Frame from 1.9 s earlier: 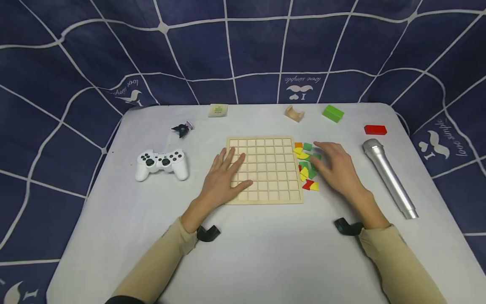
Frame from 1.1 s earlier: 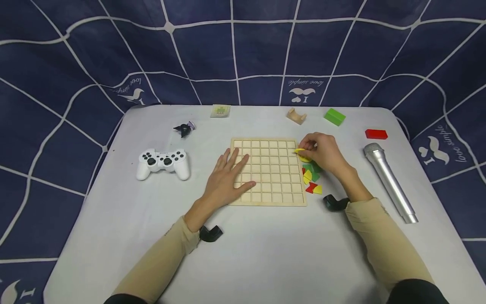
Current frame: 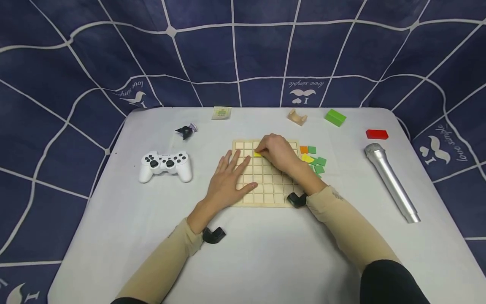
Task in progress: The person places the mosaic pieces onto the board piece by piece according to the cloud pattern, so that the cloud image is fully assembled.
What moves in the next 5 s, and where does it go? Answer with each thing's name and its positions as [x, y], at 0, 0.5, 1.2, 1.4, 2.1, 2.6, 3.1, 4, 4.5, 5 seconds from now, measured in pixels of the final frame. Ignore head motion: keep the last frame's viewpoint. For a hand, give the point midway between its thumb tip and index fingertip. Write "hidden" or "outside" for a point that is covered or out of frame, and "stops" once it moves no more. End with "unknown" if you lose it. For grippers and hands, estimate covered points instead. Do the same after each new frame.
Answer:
orange square mosaic tile: [304, 149] [304, 149] [304, 149] [305, 149] [268, 149] stops
yellow mosaic tile: [309, 159] [309, 159] [309, 159] [309, 159] hidden hidden hidden [308, 154] [281, 148] [275, 152]
right hand: [255, 152] [288, 144] [303, 148] [304, 149] [268, 146] [265, 151] [287, 147] [309, 154] [280, 143] [273, 149]

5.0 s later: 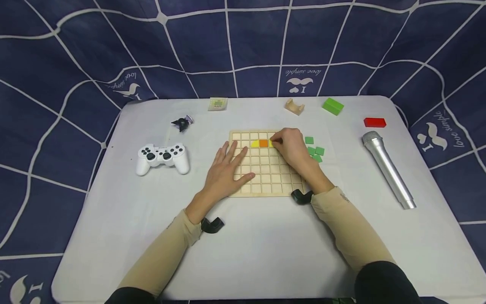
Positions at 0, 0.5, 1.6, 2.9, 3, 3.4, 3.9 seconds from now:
green square mosaic tile: [309, 140] [309, 140] [309, 139] [253, 148] stops
right hand: [270, 140] [270, 140] [310, 135] [251, 146] [251, 146] [253, 149] [280, 147]

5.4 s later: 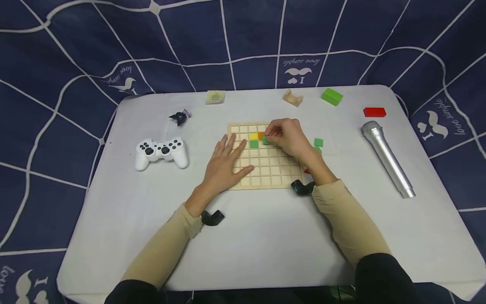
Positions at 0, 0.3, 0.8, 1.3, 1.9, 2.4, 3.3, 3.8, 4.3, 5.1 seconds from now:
green square mosaic tile: [319, 142] [319, 142] [319, 142] [319, 142] [319, 143] [320, 143] [272, 142] stops
right hand: [264, 137] [259, 141] [267, 148] [310, 134] [319, 144] [320, 144] [271, 140] [272, 143] [292, 141] [304, 139]

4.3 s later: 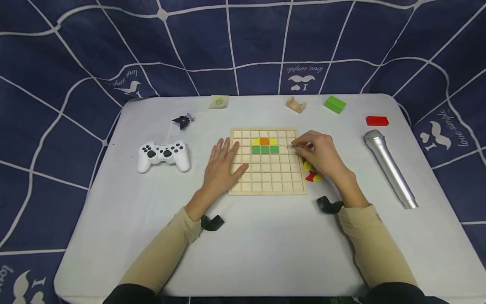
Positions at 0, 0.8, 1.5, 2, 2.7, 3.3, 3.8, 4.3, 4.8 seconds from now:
yellow mosaic tile: hidden [305, 147] [247, 148] stops
yellow mosaic tile: [308, 164] [308, 164] [308, 164] [308, 164] [308, 163] [308, 162] [309, 160] [294, 146] [283, 149]
right hand: [294, 147] [306, 146] [244, 143] [243, 149] [281, 146] [306, 163] [307, 162] [292, 146] [280, 147]

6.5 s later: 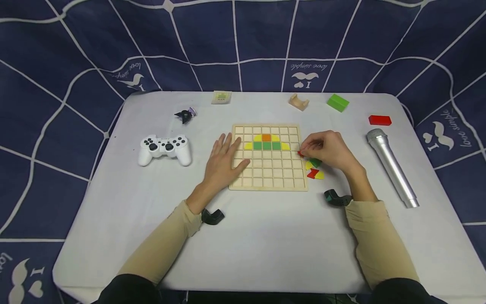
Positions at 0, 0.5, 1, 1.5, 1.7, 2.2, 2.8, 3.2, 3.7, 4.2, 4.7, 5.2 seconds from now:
red triangle mosaic tile: [301, 154] [268, 163] stops
red triangle mosaic tile: [314, 171] [314, 171] [314, 171] [314, 171] [314, 171] [314, 170] [316, 171] [296, 160] [276, 161] stops
right hand: [301, 152] [266, 161] [263, 166] [297, 157] [310, 162] [315, 173] [316, 175] [295, 162] [274, 162] [274, 161] [284, 164] [309, 174]

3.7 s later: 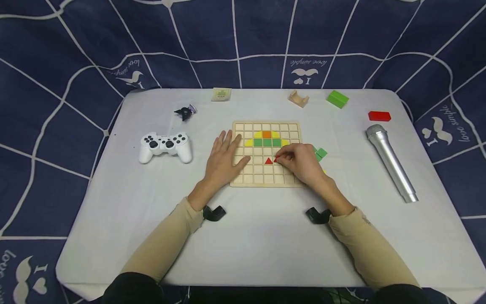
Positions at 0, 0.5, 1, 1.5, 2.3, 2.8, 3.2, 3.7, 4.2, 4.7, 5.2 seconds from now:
red triangle mosaic tile: hidden hidden hidden [310, 169] [290, 156] [256, 158] [257, 159] stops
right hand: [275, 159] [274, 158] [285, 160] [309, 171] [288, 157] [253, 156] [253, 157] [254, 160] [263, 151] [308, 141] [306, 146]

